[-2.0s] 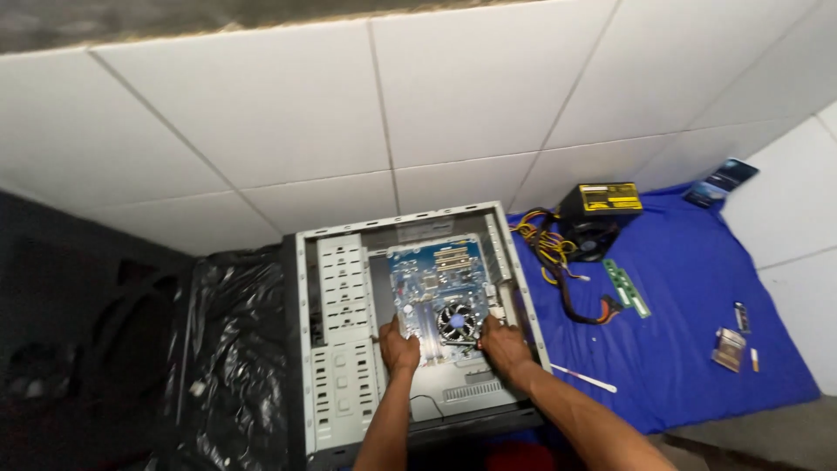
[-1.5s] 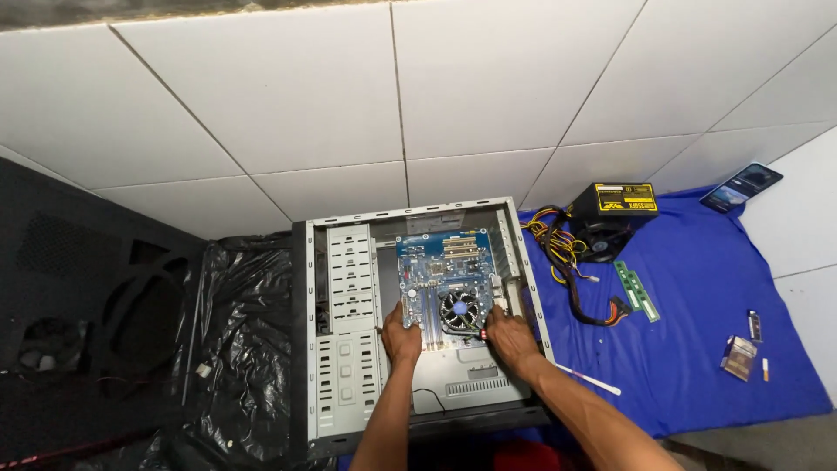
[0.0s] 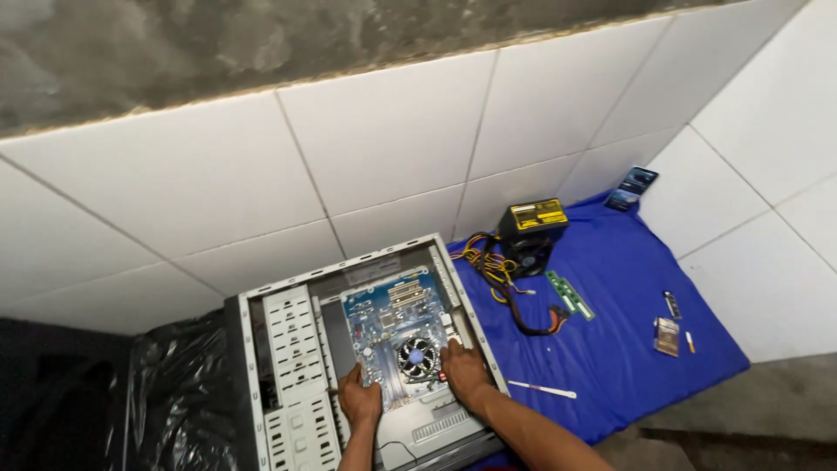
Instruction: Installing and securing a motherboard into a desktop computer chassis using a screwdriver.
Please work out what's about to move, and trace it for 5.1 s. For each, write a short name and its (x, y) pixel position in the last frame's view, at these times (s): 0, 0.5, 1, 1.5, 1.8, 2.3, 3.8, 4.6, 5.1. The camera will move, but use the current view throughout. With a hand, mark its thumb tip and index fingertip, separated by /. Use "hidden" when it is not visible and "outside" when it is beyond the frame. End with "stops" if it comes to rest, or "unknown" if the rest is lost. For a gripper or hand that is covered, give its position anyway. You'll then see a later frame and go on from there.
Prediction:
red and white screwdriver: (442, 375) (461, 381) (469, 381) (469, 384) hidden hidden (466, 380) (462, 382) hidden
right hand: (468, 368)/(454, 354) (473, 380)/(467, 377) (486, 383)/(483, 383) (483, 385)/(481, 385) (483, 386)/(478, 384) (487, 386)/(478, 383) (471, 383)/(471, 375) (473, 389)/(469, 385) (478, 397)/(468, 384)

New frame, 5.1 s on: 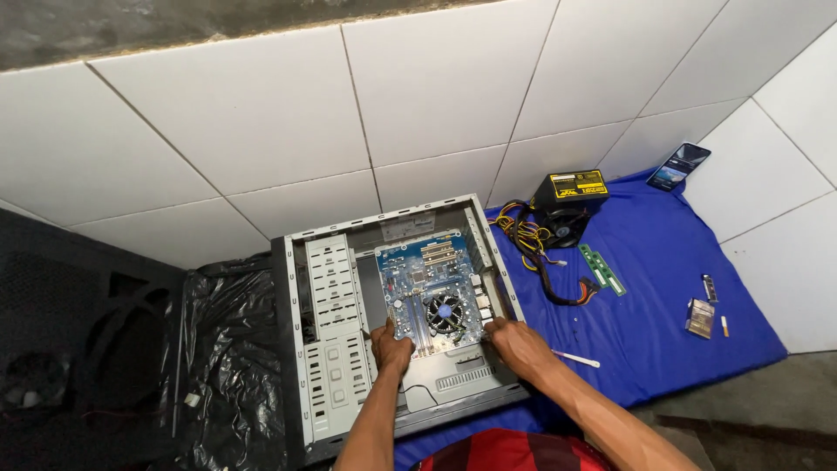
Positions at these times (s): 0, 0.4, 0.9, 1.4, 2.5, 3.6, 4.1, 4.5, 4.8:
right hand: (504, 351)/(494, 338) (502, 351)/(492, 337) (498, 347)/(494, 346) (497, 343)/(497, 347) (507, 347)/(496, 339) (488, 332)/(487, 323) (480, 351)/(477, 338) (478, 350)/(481, 341) (474, 348)/(489, 357)

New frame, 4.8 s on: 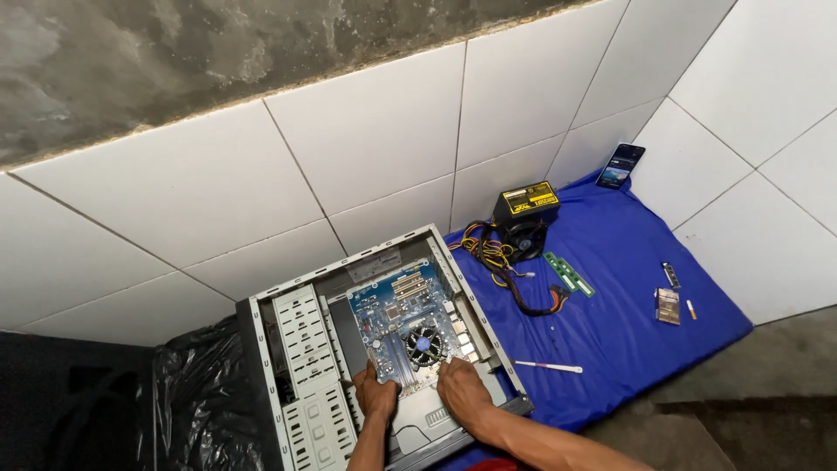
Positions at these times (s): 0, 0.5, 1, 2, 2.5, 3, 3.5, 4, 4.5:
left hand: (390, 390)/(367, 362) (394, 382)/(361, 361) (450, 380)/(458, 386) (481, 406)/(487, 417) (478, 390)/(482, 405) (368, 326)/(360, 317) (370, 319)/(363, 310) stops
right hand: (453, 381)/(469, 387) (463, 383)/(465, 380) (458, 368)/(455, 355) (470, 374)/(472, 370) (475, 373)/(476, 374) (443, 321)/(447, 323) (380, 284)/(379, 279) (378, 275)/(371, 273) (386, 276)/(379, 273)

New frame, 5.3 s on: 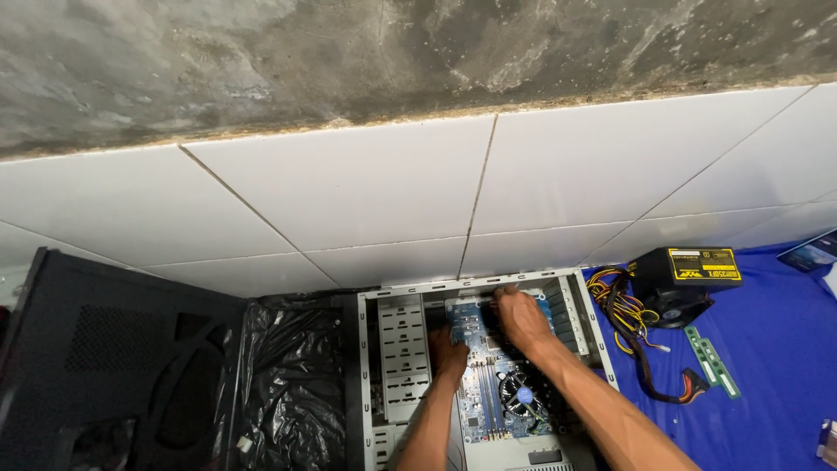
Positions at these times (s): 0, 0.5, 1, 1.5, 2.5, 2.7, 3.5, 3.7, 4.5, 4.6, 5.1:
red and white screwdriver: (497, 300) hidden hidden hidden hidden hidden (487, 302) (505, 303) (697, 464) (691, 453) (668, 449)
left hand: (467, 348)/(456, 329) (461, 344)/(458, 328) (488, 319)/(488, 310) (480, 311)/(480, 321) (472, 311)/(470, 321) (472, 313)/(474, 319) (466, 331)/(456, 317) (468, 335)/(454, 318) (479, 407)/(466, 406) (483, 418)/(468, 410) (483, 448)/(466, 439)
right hand: (504, 317)/(492, 311) (478, 304)/(479, 304) (468, 323)/(482, 312) (474, 309)/(488, 305) (467, 305)/(484, 309) (476, 301)/(476, 306) (474, 310)/(495, 321) (495, 307)/(518, 322) outside/(707, 466) outside/(703, 457) (723, 379)/(722, 366)

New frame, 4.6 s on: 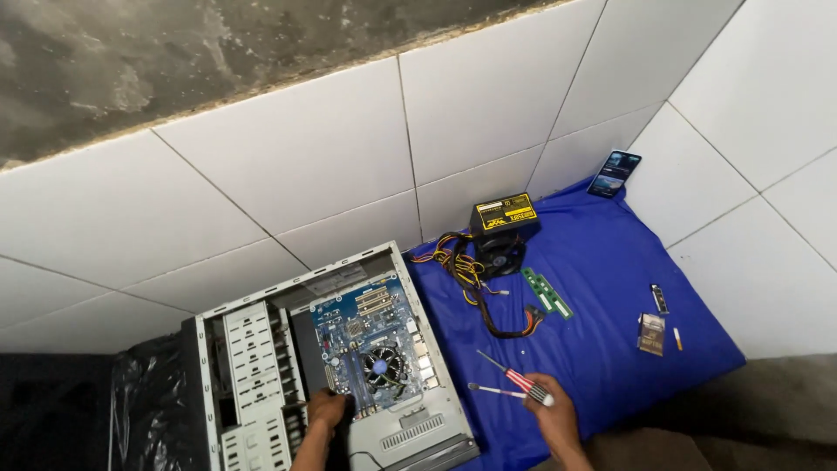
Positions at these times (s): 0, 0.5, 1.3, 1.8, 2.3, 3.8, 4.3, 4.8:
green RAM stick: (538, 289) (535, 285) (514, 319) (368, 421) (333, 329) (358, 331) stops
green RAM stick: (556, 297) (548, 288) (521, 301) (394, 392) (364, 382) (362, 365) stops
left hand: (345, 397)/(338, 394) (352, 424)/(341, 422) (404, 380)/(405, 369) (355, 412)/(369, 415) (326, 342)/(326, 332) (356, 342)/(353, 327) stops
right hand: (525, 403)/(526, 379) (544, 309)/(543, 298) (519, 307)/(516, 298) (385, 409)/(385, 397) (371, 402)/(370, 394) (361, 384)/(359, 383) (378, 409)/(365, 401) (368, 409)/(360, 402)

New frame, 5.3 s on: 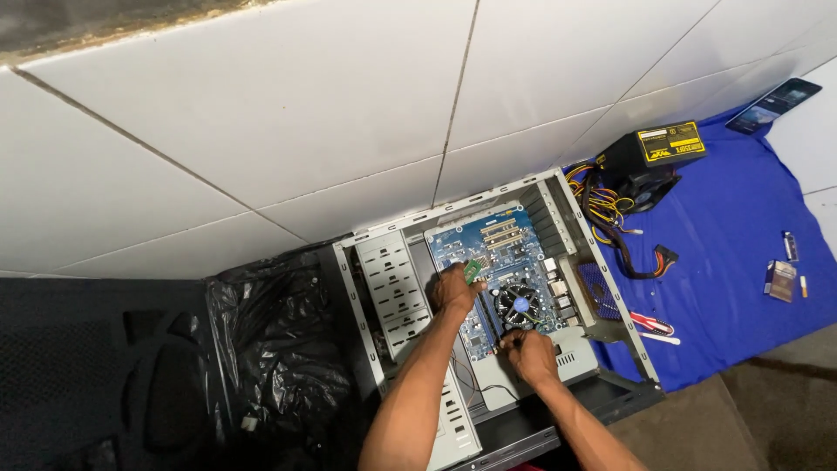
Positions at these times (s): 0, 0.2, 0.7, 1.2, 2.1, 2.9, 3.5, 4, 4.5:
right hand: (519, 353)/(504, 348) (518, 355)/(503, 348) (516, 353)/(507, 349) (516, 353)/(506, 354) (511, 333)/(504, 352) (521, 352)/(503, 344) (503, 342)/(502, 341) (510, 344)/(502, 341) (514, 345)/(497, 343)

